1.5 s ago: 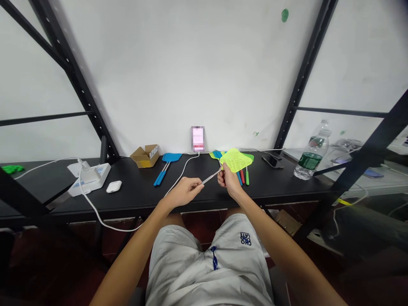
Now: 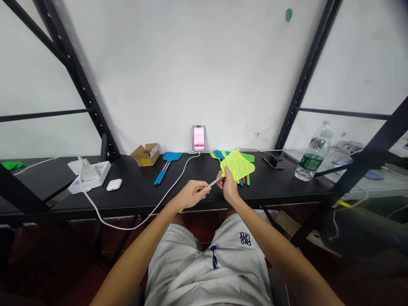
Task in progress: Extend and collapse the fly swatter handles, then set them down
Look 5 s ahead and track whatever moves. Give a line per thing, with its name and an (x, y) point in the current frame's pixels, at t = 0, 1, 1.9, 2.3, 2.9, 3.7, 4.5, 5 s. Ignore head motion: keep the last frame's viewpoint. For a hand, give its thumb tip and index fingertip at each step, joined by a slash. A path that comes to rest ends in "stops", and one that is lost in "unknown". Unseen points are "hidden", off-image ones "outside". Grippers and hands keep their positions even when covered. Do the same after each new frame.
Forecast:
yellow-green fly swatter: (223, 175) (223, 172) (230, 169) (232, 169) (225, 169) (251, 165) stops
left hand: (212, 189)/(207, 196) (205, 187)/(200, 193) (206, 188)/(204, 194) (205, 187)/(203, 194) (207, 184)/(206, 191) (164, 174)/(161, 171) (163, 176)/(160, 175) (162, 172)/(158, 174)
right hand: (225, 166)/(223, 179) (219, 169)/(226, 176) (236, 159)/(234, 165) (239, 158)/(236, 165) (221, 166)/(215, 172) (250, 160)/(251, 168) (252, 163)/(253, 170) unknown

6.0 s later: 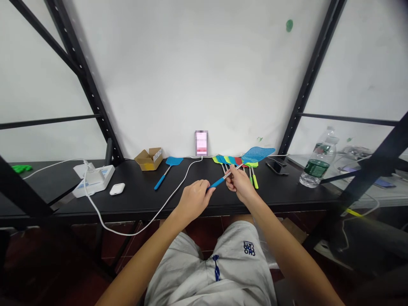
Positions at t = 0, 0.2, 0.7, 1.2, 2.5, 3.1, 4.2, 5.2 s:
blue fly swatter: (237, 167) (231, 171) (228, 171) (228, 173) (227, 175) (226, 177) (212, 186) (208, 185)
right hand: (230, 164)/(228, 174) (222, 169)/(221, 179) (228, 167)/(224, 173) (228, 167)/(224, 175) (226, 170)/(222, 177) (225, 169)/(222, 178) (212, 179)/(217, 187) (219, 174)/(224, 184)

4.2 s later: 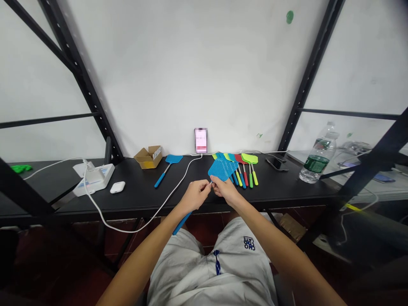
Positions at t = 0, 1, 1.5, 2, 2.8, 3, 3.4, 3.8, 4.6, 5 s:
blue fly swatter: (210, 183) (207, 182) (207, 182) (208, 182) (208, 183) (209, 182) (211, 186) (212, 184) (225, 176) (230, 173)
right hand: (210, 176)/(215, 184) (217, 171)/(222, 181) (215, 172)/(217, 182) (213, 174)/(213, 182) (211, 176)/(212, 185) (210, 176)/(213, 185) (210, 177)/(218, 185) (212, 175)/(221, 182) (230, 162)/(237, 170) (239, 159)/(242, 168)

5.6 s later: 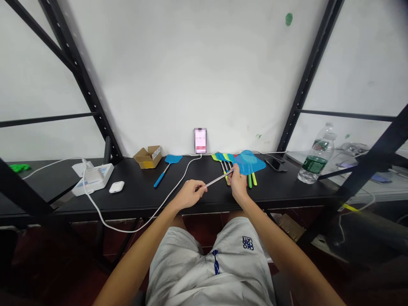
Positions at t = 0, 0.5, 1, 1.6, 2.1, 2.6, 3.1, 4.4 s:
yellow-green fly swatter: (253, 175) (253, 175) (253, 175) (253, 175) (253, 175) (253, 175) (253, 175) (244, 166)
blue fly swatter: (228, 173) (220, 176) (212, 175) (257, 168) (253, 168) (258, 169) (256, 168) (246, 166)
left hand: (205, 189)/(207, 194) (207, 188)/(207, 193) (213, 188)/(210, 193) (162, 174)/(159, 172) (160, 178)/(160, 176) (161, 179)/(156, 179) stops
right hand: (234, 164)/(233, 174) (220, 169)/(220, 180) (210, 176)/(213, 183) (255, 167)/(257, 173) (253, 165)/(255, 169) (259, 169)/(260, 173) (258, 175)/(259, 174) (245, 171)/(248, 174)

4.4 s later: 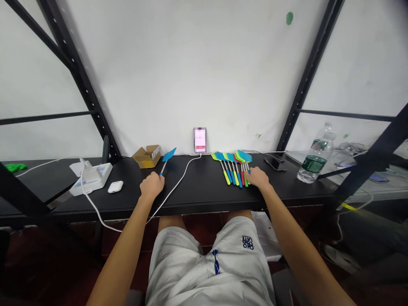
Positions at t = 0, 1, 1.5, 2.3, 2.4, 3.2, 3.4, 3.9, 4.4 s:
blue fly swatter: (247, 166) (252, 177) stops
blue fly swatter with telescopic handle: (163, 167) (189, 157) (227, 171) (223, 174) (226, 173) (220, 173) (223, 173) stops
blue mesh swatter head: (169, 155) (201, 136) (246, 156) (238, 160) (242, 159) (252, 165) stops
left hand: (161, 177)/(155, 178) (182, 171)/(179, 171) (212, 187)/(211, 186) (214, 188)/(207, 198) (214, 187)/(208, 198) (200, 182)/(200, 187) (198, 180)/(199, 185) (202, 185)/(197, 192) (206, 186)/(201, 194)

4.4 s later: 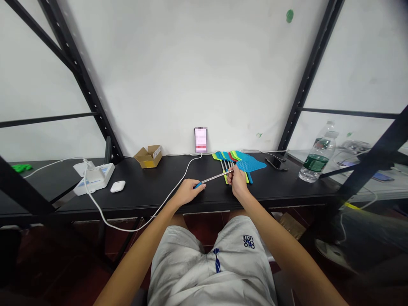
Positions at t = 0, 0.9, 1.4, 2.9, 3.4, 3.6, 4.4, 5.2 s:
blue fly swatter with telescopic handle: (223, 173) (224, 174) (224, 175) (205, 186) (206, 185) (206, 185) (189, 194) (188, 196)
blue mesh swatter head: (251, 164) (254, 162) (251, 161) (221, 170) (221, 168) (222, 168) (251, 157) (205, 173)
right hand: (235, 162)/(231, 170) (236, 162)/(232, 171) (234, 162)/(230, 171) (209, 177)/(215, 187) (211, 174)/(214, 185) (210, 174)/(213, 185) (235, 158)/(242, 168) (213, 174)/(216, 182)

